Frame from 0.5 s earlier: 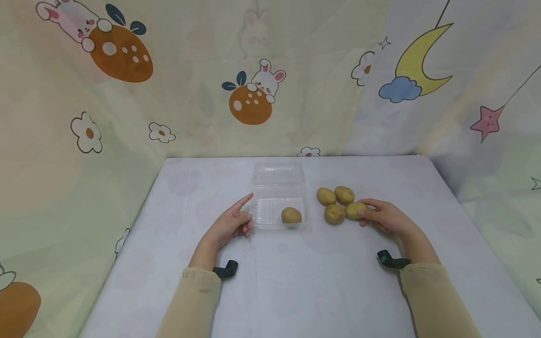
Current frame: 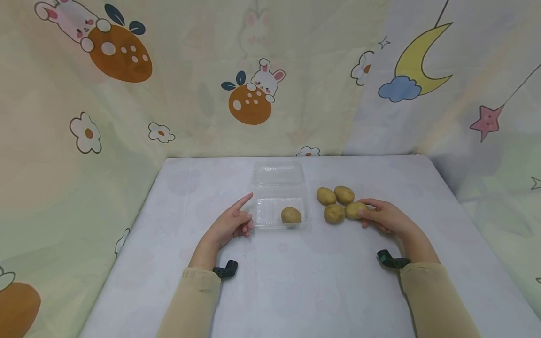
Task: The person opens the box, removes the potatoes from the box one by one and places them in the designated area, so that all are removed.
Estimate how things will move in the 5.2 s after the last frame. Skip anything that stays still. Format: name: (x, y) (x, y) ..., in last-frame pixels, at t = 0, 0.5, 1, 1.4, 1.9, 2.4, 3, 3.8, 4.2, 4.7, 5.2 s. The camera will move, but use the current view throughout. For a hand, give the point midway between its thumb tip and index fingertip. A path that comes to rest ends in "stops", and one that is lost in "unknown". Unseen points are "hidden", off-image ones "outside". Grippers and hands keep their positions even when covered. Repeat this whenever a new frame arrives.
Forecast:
small yellow-brown potato: (292, 216) (292, 216) (292, 216) (292, 216) (292, 216) (292, 216) (292, 216) (292, 216) (292, 216) (279, 209) (277, 207)
right hand: (360, 209) (360, 209) (361, 209) (362, 209) (363, 207) (365, 204) (361, 200) (310, 192) (289, 196) (274, 201) (281, 194)

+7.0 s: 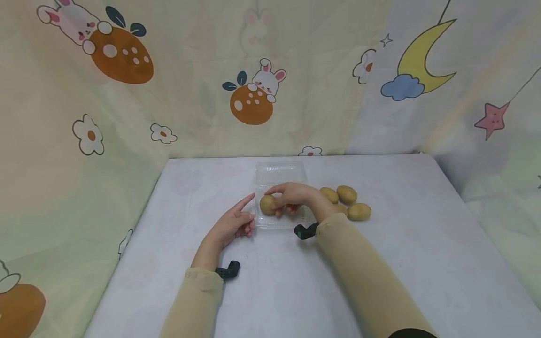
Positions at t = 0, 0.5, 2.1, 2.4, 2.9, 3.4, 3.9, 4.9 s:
small yellow-brown potato: (269, 205) (268, 205) (267, 205) (266, 205) (267, 205) (268, 196) (292, 185) (359, 183)
right hand: (270, 202) (268, 206) (267, 207) (266, 207) (266, 206) (267, 197) (293, 187) (362, 183)

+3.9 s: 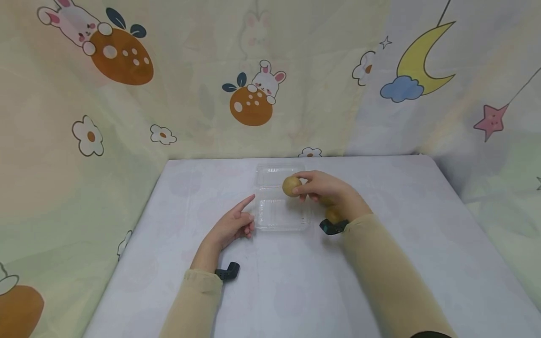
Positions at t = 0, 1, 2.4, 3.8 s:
small yellow-brown potato: (292, 186) (359, 184) (366, 196) (368, 197)
right hand: (292, 188) (361, 184) (368, 195) (373, 190)

